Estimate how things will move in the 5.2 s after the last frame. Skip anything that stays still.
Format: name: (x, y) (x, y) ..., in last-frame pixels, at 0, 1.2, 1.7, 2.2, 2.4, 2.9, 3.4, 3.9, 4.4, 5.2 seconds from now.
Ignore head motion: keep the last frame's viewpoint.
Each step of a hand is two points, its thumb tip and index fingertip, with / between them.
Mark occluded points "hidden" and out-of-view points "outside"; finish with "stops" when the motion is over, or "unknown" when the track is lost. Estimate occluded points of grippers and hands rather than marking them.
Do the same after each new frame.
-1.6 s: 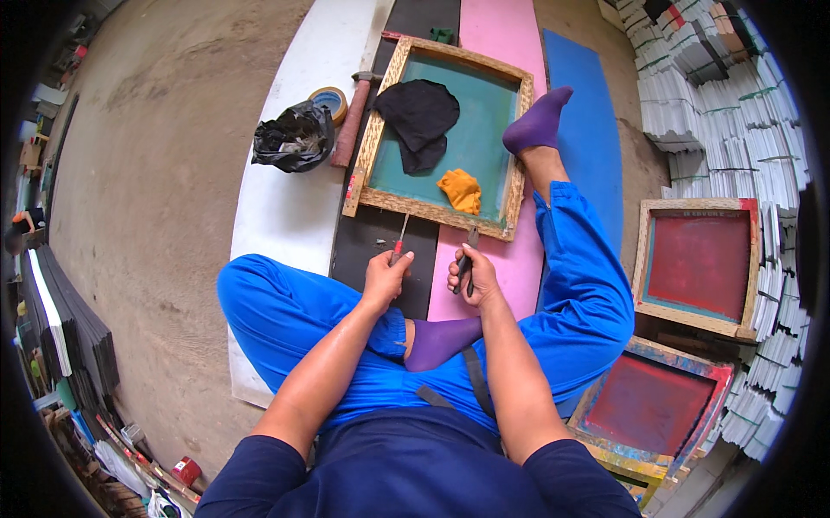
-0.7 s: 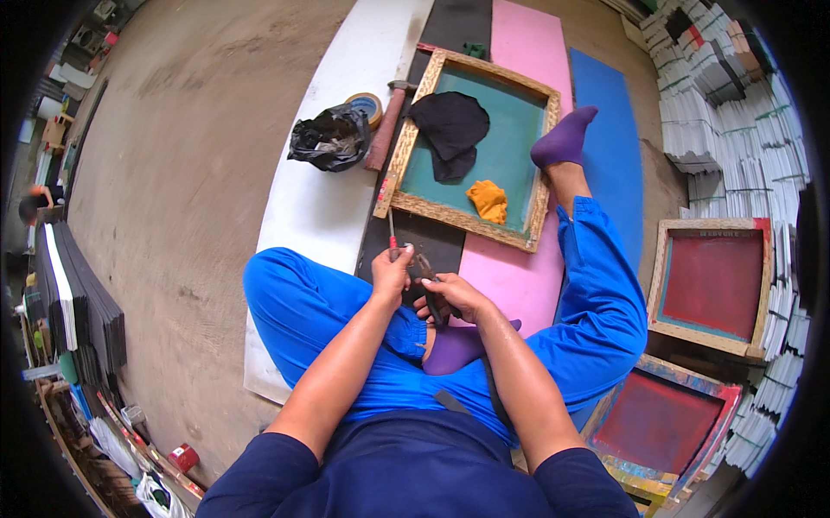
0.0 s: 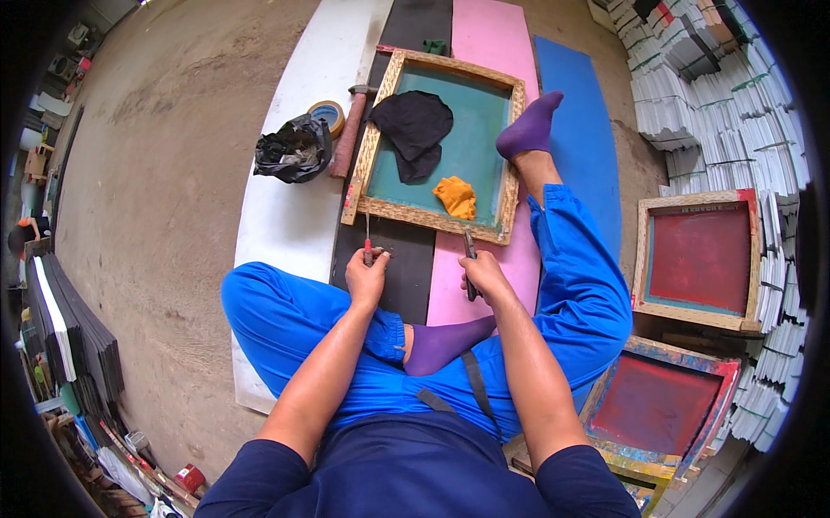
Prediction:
red-handled screwdriver: (368, 243) (381, 244) (363, 243) (396, 249) (401, 251) (404, 250) (403, 247) stops
black-handled pliers: (471, 262) (457, 254) (407, 278) (480, 266) (481, 262) (485, 257) (478, 256) (454, 268) (480, 264) (483, 249)
left hand: (385, 253)/(378, 254) (398, 250)/(399, 257) (384, 248)/(382, 256) (410, 259)/(400, 271) (415, 263)/(404, 272) (416, 261)/(406, 270) (415, 256)/(406, 270) (410, 251)/(409, 264) stops
right hand: (461, 259)/(465, 268) (446, 257)/(448, 268) (399, 285)/(402, 288) (467, 262)/(472, 270) (470, 259)/(475, 270) (472, 253)/(476, 262) (469, 257)/(472, 266) (444, 267)/(447, 271) (470, 262)/(472, 265) (479, 255)/(487, 260)

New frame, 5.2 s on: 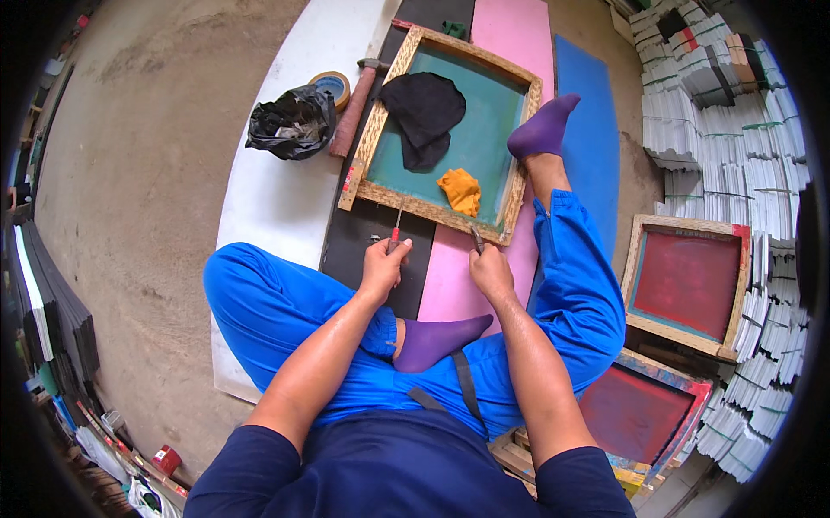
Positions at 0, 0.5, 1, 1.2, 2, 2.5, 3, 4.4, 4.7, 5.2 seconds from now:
red-handled screwdriver: (396, 232) (391, 233) (394, 234) (385, 235) (353, 231) (375, 233) (386, 235) (362, 231) stops
black-handled pliers: (479, 246) (475, 248) (489, 244) (480, 238) (396, 275) (471, 260) (480, 254) (397, 269) stops
left hand: (409, 241)/(407, 253) (406, 240)/(404, 253) (408, 242)/(407, 254) (403, 243)/(402, 254) (374, 235)/(372, 241) (393, 242)/(384, 257) (399, 245)/(389, 258) (380, 236)/(381, 245) (373, 234)/(373, 244) (380, 243)/(377, 243)
right hand: (475, 251)/(481, 257) (470, 250)/(475, 256) (478, 241)/(480, 245) (471, 235)/(473, 246) (388, 279)/(387, 282) (458, 263)/(467, 270) (470, 255)/(476, 260) (389, 279)/(393, 282) stops

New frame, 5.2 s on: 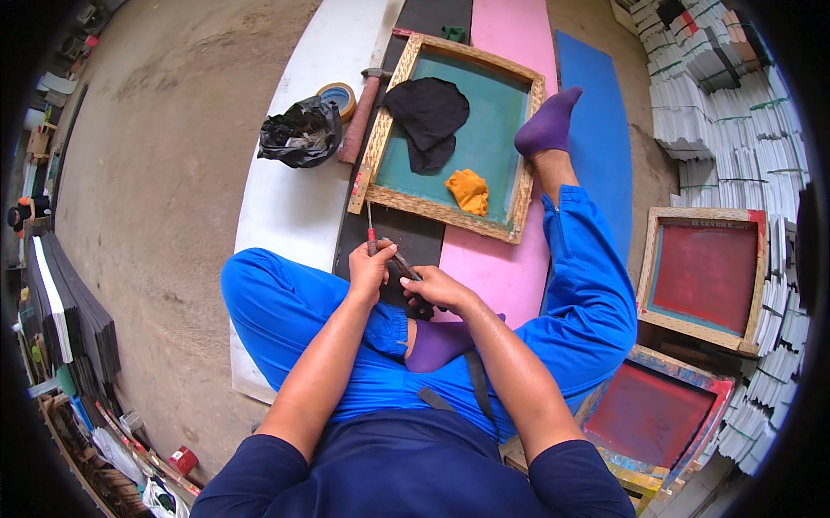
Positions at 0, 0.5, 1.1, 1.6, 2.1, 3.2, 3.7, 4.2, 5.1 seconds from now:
red-handled screwdriver: (371, 232) (401, 238) (407, 238) (408, 238) (409, 239) (413, 242) (414, 242) (416, 240) (382, 233)
black-handled pliers: (410, 275) (483, 262) (494, 256) (496, 257) (495, 256) (487, 258) (496, 255) (489, 248) (415, 263)
left hand: (393, 245)/(390, 245) (416, 250)/(411, 252) (419, 250)/(415, 254) (419, 249)/(415, 255) (419, 249)/(415, 254) (423, 252)/(418, 255) (424, 252)/(420, 257) (426, 251)/(422, 257) (396, 237)/(399, 247)
right hand: (401, 280)/(404, 286) (473, 260)/(481, 272) (482, 251)/(488, 259) (484, 256)/(488, 261) (483, 254)/(488, 259) (479, 251)/(480, 260) (484, 251)/(487, 255) (484, 252)/(491, 257) (404, 274)/(414, 278)

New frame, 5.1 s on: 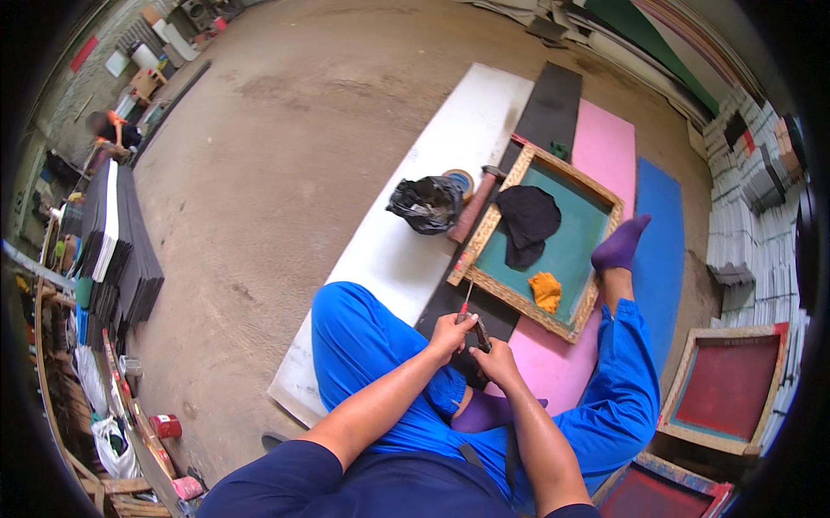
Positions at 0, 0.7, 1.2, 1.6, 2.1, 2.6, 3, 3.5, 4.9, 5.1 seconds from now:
red-handled screwdriver: (464, 308) (456, 305) (516, 315) (537, 308) (532, 305) (509, 311) (494, 316) (499, 315) stops
black-handled pliers: (484, 341) (500, 354) (542, 350) (541, 350) (538, 349) (538, 346) (543, 343) (544, 341) stops
left hand: (476, 315)/(475, 324) (470, 314)/(459, 326) (526, 326)/(510, 325) (544, 319)/(523, 313) (537, 313)/(520, 311) (513, 318)/(501, 319) (498, 323)/(487, 325) (503, 323)/(492, 326) stops
right hand: (472, 347)/(479, 353) (487, 351)/(488, 357) (539, 342)/(536, 349) (537, 342)/(534, 349) (534, 342)/(531, 352) (532, 345)/(535, 353) (538, 340)/(543, 349) (540, 344)/(547, 344) (547, 348)/(553, 344) (545, 345)/(552, 348)

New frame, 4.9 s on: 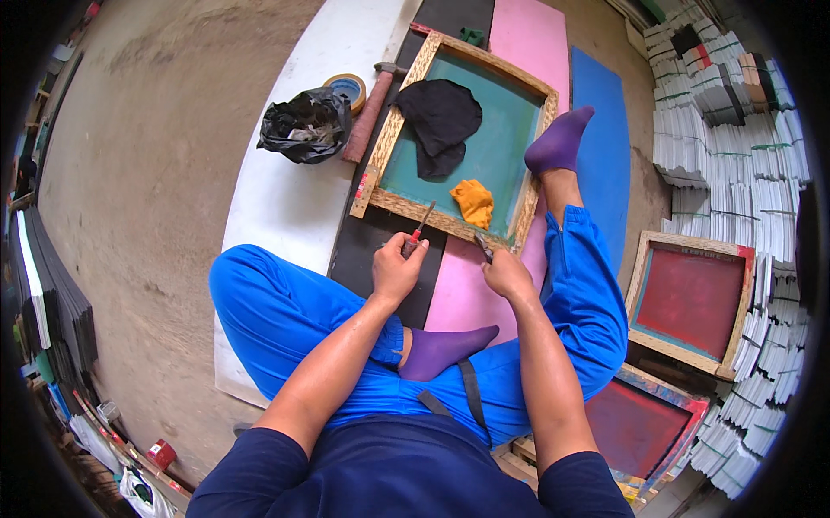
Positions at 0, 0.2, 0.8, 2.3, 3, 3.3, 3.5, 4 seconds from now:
red-handled screwdriver: (416, 233) (418, 233) (416, 231) (382, 234) (387, 231) stops
black-handled pliers: (488, 254) (487, 254) (483, 253) (413, 271) (473, 264) stops
left hand: (425, 241)/(414, 248) (428, 242)/(417, 248) (425, 239)/(414, 246) (400, 240)/(397, 250) (402, 242)/(395, 252) (402, 240)/(397, 250) stops
right hand: (487, 267)/(493, 260) (484, 263)/(493, 265) (481, 262)/(489, 266) (405, 278)/(406, 282) (464, 259)/(468, 268) (465, 255)/(471, 270) (466, 256)/(470, 269) (462, 258)/(460, 267)

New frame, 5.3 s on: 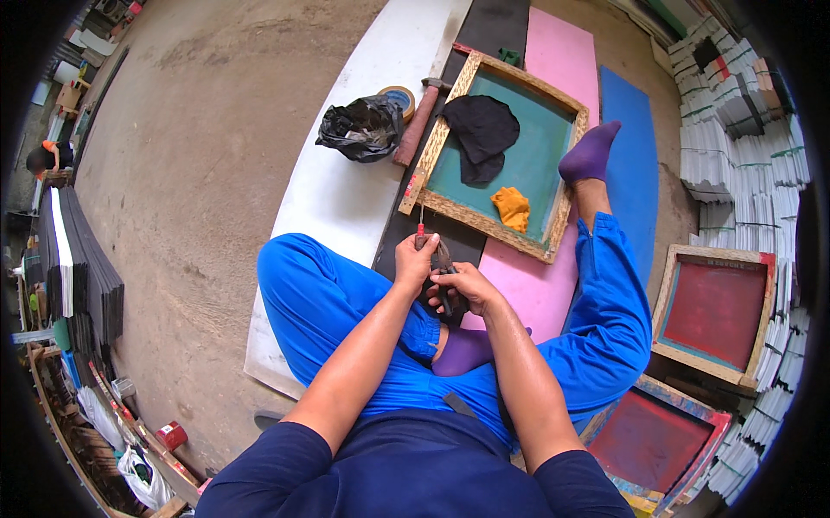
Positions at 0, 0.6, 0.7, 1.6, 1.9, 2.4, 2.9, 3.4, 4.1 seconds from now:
red-handled screwdriver: (420, 228) (422, 232) (426, 232) (441, 232) (443, 232) (438, 232) (432, 231) (417, 231) (458, 247)
black-handled pliers: (446, 278) (471, 278) (486, 272) (520, 267) (518, 265) (514, 265) (460, 271) (453, 280) (518, 267)
left hand: (437, 234)/(434, 237) (434, 237)/(426, 250) (438, 238)/(430, 249) (452, 239)/(443, 249) (454, 239)/(446, 251) (449, 238)/(442, 250) (447, 241)/(445, 245) (431, 237)/(425, 251) (467, 255)/(454, 265)
right hand: (435, 276)/(433, 278) (464, 273)/(460, 279) (479, 270)/(475, 276) (510, 260)/(513, 270) (512, 263)/(512, 278) (505, 262)/(502, 274) (449, 279)/(448, 278) (449, 277)/(444, 280) (511, 260)/(511, 264)

